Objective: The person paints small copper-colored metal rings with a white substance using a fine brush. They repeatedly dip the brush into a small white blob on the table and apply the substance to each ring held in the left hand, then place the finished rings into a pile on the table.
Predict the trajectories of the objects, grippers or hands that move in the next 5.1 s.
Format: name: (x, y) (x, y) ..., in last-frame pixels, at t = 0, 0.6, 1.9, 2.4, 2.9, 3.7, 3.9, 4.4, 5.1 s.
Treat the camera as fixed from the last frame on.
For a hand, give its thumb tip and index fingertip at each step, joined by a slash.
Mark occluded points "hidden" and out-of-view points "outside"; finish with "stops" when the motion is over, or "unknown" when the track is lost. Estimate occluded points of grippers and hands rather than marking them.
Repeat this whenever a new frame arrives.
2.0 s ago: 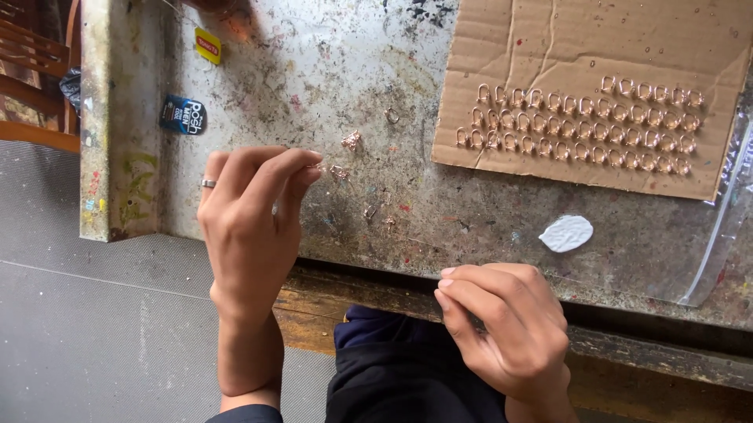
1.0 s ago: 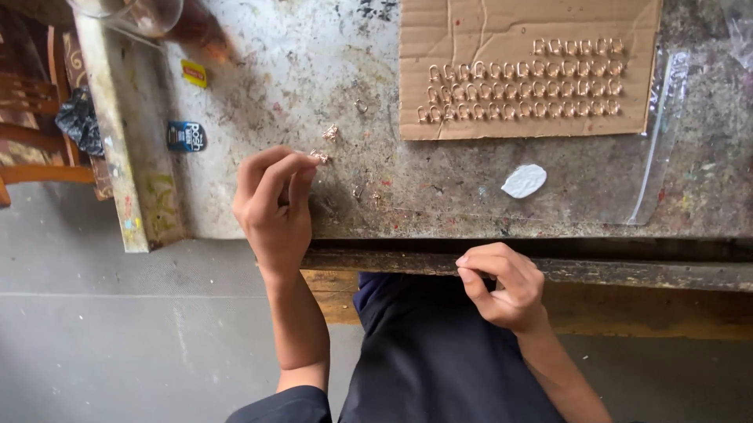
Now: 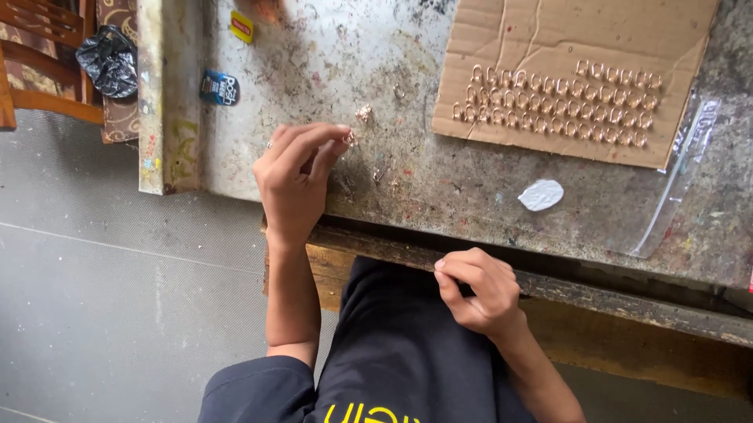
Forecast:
small copper-colored metal ring piece: (349, 137) (347, 131) (355, 131) (403, 182) (429, 208) (447, 241) (447, 242) (437, 237) (437, 235)
left hand: (347, 138)/(347, 128) (335, 132)/(334, 126) (340, 120)/(348, 131) (382, 184)/(393, 183) (424, 213)/(429, 205) (445, 237)/(447, 239) (444, 241)/(446, 247) (437, 236)/(437, 232) (434, 233)/(432, 231)
right hand: (434, 268)/(435, 268) (350, 150)/(356, 124) (418, 166)/(424, 160) (418, 217)/(427, 192) (426, 226)/(433, 203) (452, 247)/(453, 240) (448, 247)/(451, 244) (439, 235)/(441, 234) (437, 236)/(442, 237)

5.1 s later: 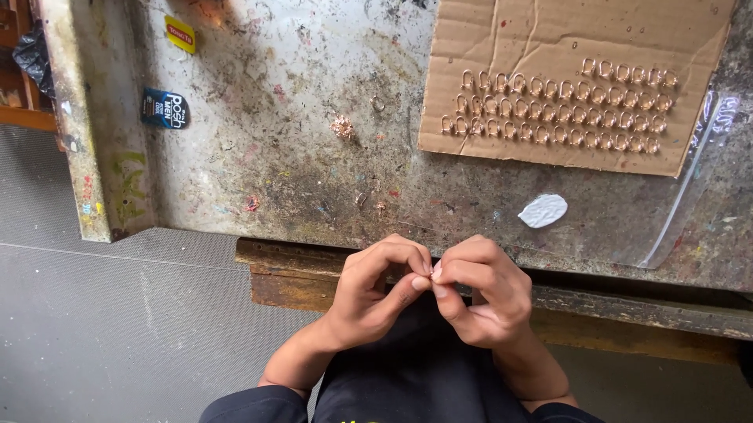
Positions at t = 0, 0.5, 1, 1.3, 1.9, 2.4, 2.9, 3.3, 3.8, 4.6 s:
small copper-colored metal ring piece: (432, 274) (400, 291) (388, 293) (371, 242) (368, 196) (368, 196) (368, 196) (368, 196) hidden hidden
small copper-colored metal ring piece: hidden hidden hidden hidden hidden (325, 125) (319, 133) (315, 139) (408, 261) (421, 275)
left hand: (429, 276)/(426, 273) (393, 298)/(391, 290) (385, 295)/(381, 298) (373, 250)/(363, 250) (354, 167)/(340, 147) (319, 123)/(314, 129) (317, 134)/(307, 119) (316, 142)/(309, 132) (394, 250)/(392, 255) (422, 281)/(417, 274)
right hand: (432, 278)/(437, 278) (408, 294)/(409, 288) (399, 291)/(401, 292) (388, 235)/(391, 235) (386, 245)/(386, 238) (413, 280)/(411, 275) (417, 281)/(414, 276) (417, 278)/(414, 271) (405, 270)/(411, 247) (425, 273)/(427, 270)

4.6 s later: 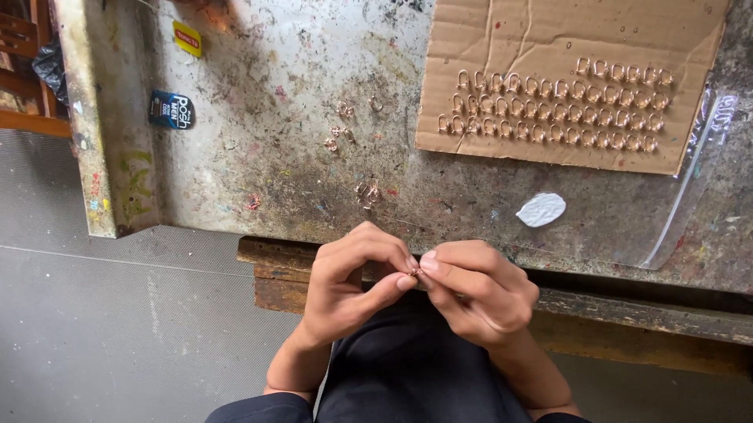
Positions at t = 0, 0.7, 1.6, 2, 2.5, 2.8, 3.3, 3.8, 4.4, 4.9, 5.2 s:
small copper-colored metal ring piece: (416, 271) (412, 280) (360, 204) hidden hidden hidden hidden hidden hidden hidden hidden
small copper-colored metal ring piece: (332, 145) (332, 145) (332, 145) (329, 144) (398, 229) (413, 244) (417, 251) (421, 257) (426, 265) stops
left hand: (417, 278)/(412, 271) (412, 281)/(409, 276) (349, 209)/(351, 209) (325, 156)/(324, 135) (397, 233)/(394, 233) (416, 247)/(417, 254) (412, 253)/(402, 251) (416, 262)/(410, 256) (412, 266)/(416, 273) (417, 269)/(412, 265) (417, 269)/(414, 267)
right hand: (420, 270)/(422, 266) (417, 276)/(418, 282) (380, 204)/(378, 213) (378, 214)/(377, 215) (404, 243)/(404, 225) (420, 253)/(419, 241) (422, 258)/(429, 246) (429, 262)/(431, 251) (433, 266)/(431, 258) (429, 270)/(433, 262) (429, 276)/(433, 268)

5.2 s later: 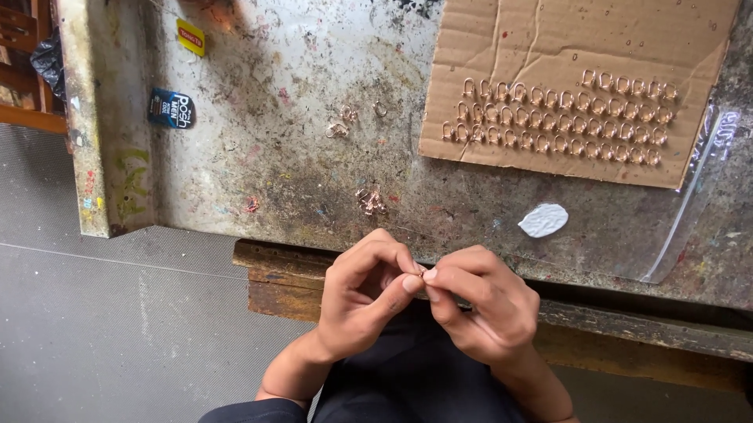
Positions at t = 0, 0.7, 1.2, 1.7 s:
small copper-colored metal ring piece: (422, 274) (418, 286) (414, 238) (374, 202)
left hand: (418, 278)/(414, 276) (413, 286)/(413, 283) (356, 243)/(359, 240) (355, 238)/(356, 231)
right hand: (429, 285)/(433, 278) (422, 290)/(428, 285) (413, 245)/(421, 237) (392, 219)/(386, 200)

